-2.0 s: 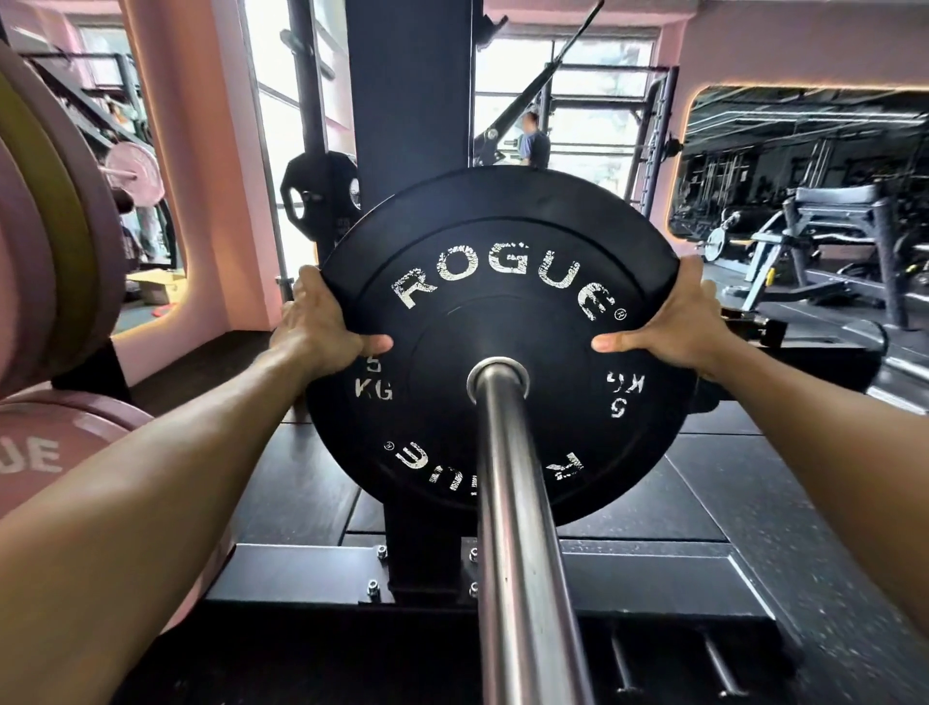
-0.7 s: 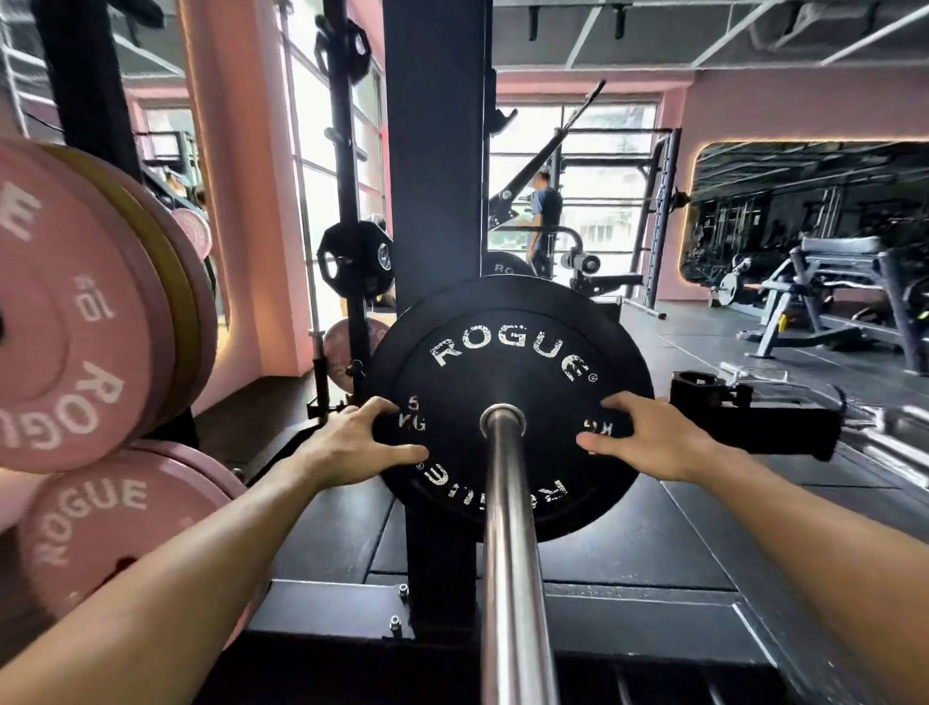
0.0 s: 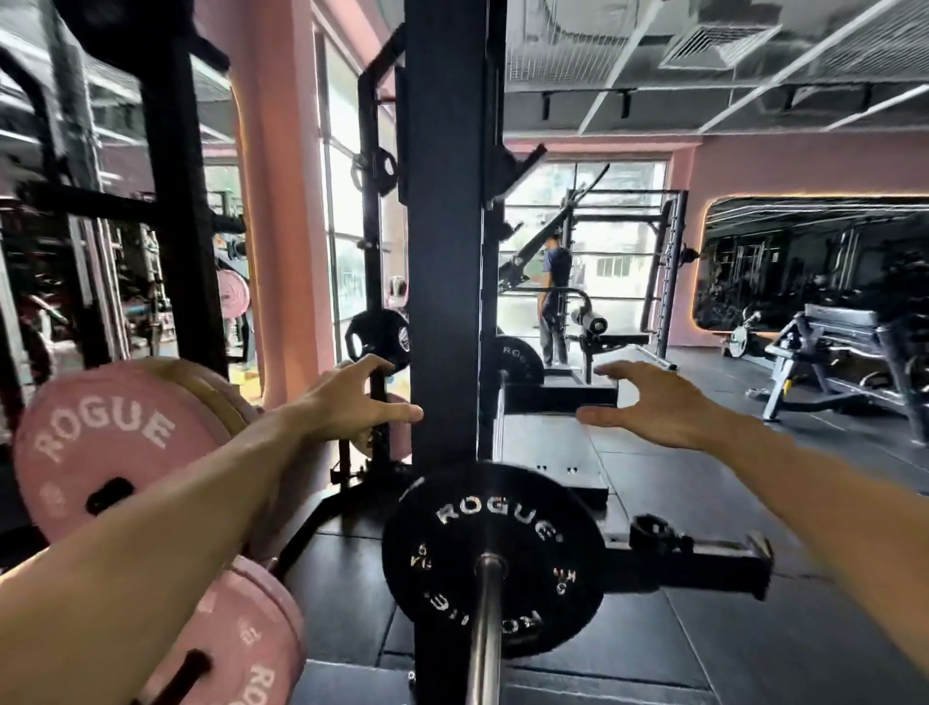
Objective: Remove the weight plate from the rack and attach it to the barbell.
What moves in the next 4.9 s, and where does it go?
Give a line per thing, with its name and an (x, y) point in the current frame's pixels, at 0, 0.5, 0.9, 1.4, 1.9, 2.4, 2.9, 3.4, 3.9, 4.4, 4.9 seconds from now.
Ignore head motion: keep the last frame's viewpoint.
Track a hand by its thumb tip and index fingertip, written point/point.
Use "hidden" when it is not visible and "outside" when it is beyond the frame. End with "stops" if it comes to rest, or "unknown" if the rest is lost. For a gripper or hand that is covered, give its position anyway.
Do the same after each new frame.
left hand: (421, 392)/(398, 351) (257, 20)/(242, 44) outside outside outside outside outside outside outside outside outside
right hand: (573, 394)/(587, 353) (449, 35)/(475, 31) (105, 2)/outside outside/(23, 21) outside outside outside outside outside outside outside

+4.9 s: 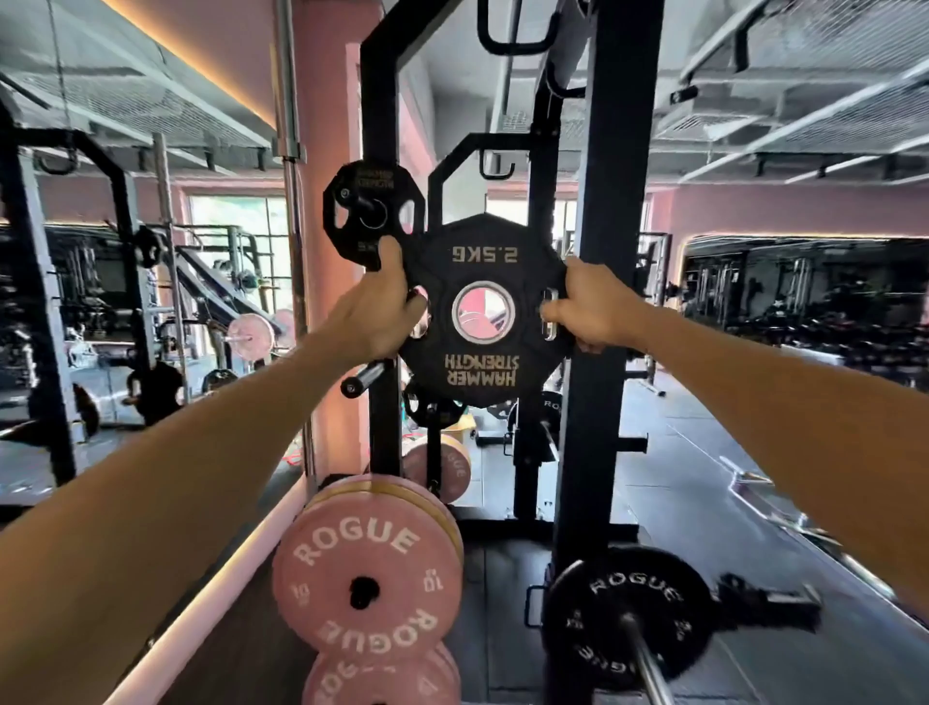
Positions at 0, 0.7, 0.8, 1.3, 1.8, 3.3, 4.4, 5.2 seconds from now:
small black 2.5 kg weight plate: (483, 311) (694, 334) (721, 334) (759, 392) (733, 590) outside (648, 671) (628, 623)
left hand: (417, 293)/(403, 272) (642, 316)/(635, 287) (670, 321)/(662, 293) (709, 390)/(714, 366) (695, 590)/(689, 565) outside (618, 675)/(606, 660) (600, 624)/(594, 593)
right hand: (541, 309)/(555, 294) (754, 329)/(761, 314) (773, 326)/(783, 313) (807, 394)/(814, 383) (780, 586)/(789, 578) outside (681, 668)/(695, 657) (659, 623)/(671, 617)

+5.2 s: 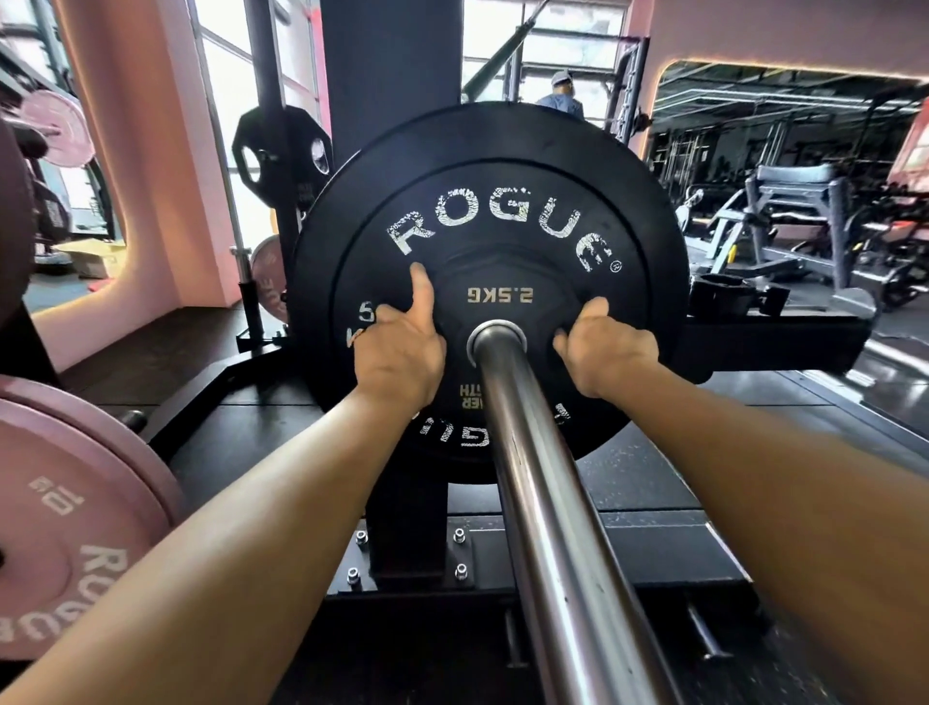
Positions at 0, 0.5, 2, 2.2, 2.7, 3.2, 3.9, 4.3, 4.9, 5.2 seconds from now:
black barbell collar clamp: (723, 297) (723, 297) (798, 278) (810, 272) outside hidden outside outside (518, 387) (505, 353)
left hand: (426, 335)/(411, 258) (507, 282)/(480, 223) (761, 312)/(763, 287) (757, 314)/(772, 289) unknown
right hand: (566, 335)/(593, 321) (647, 274)/(688, 260) (843, 289)/(832, 282) (867, 270)/(848, 263) outside unknown

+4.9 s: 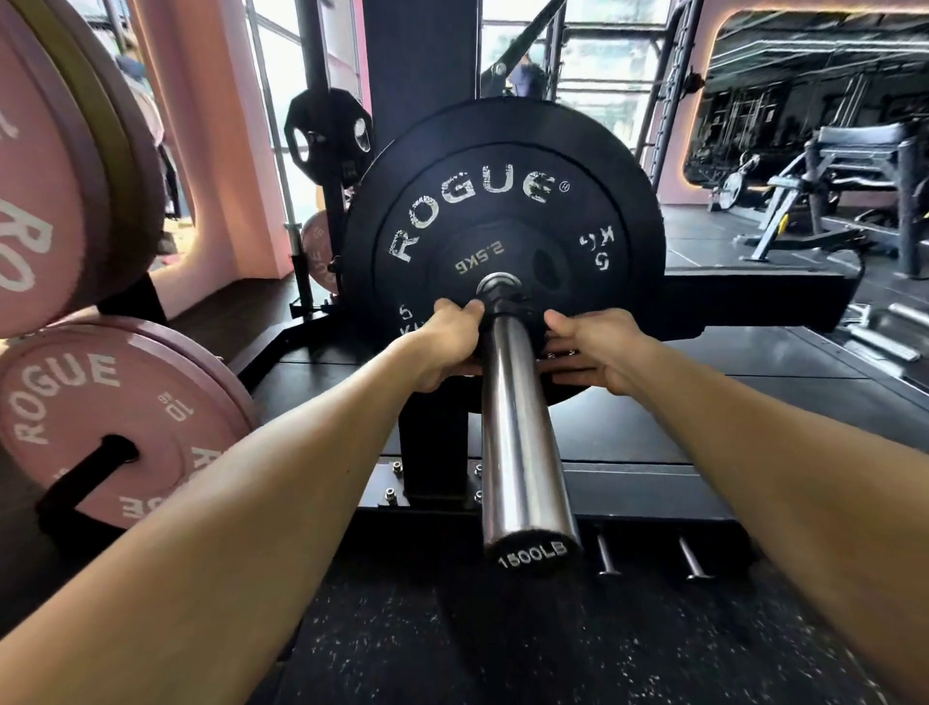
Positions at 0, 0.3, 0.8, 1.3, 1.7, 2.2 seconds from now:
black barbell collar clamp: (507, 318) (503, 297) stops
left hand: (477, 299)/(469, 316) (473, 278)/(467, 297) (477, 277)/(470, 294) (480, 280)/(476, 293) (484, 242)/(502, 293) (500, 256)/(510, 288)
right hand: (540, 315)/(542, 337) (531, 294)/(534, 314) (534, 284)/(546, 293) (524, 269)/(518, 257) (542, 275)/(532, 281) (533, 314)/(525, 325)

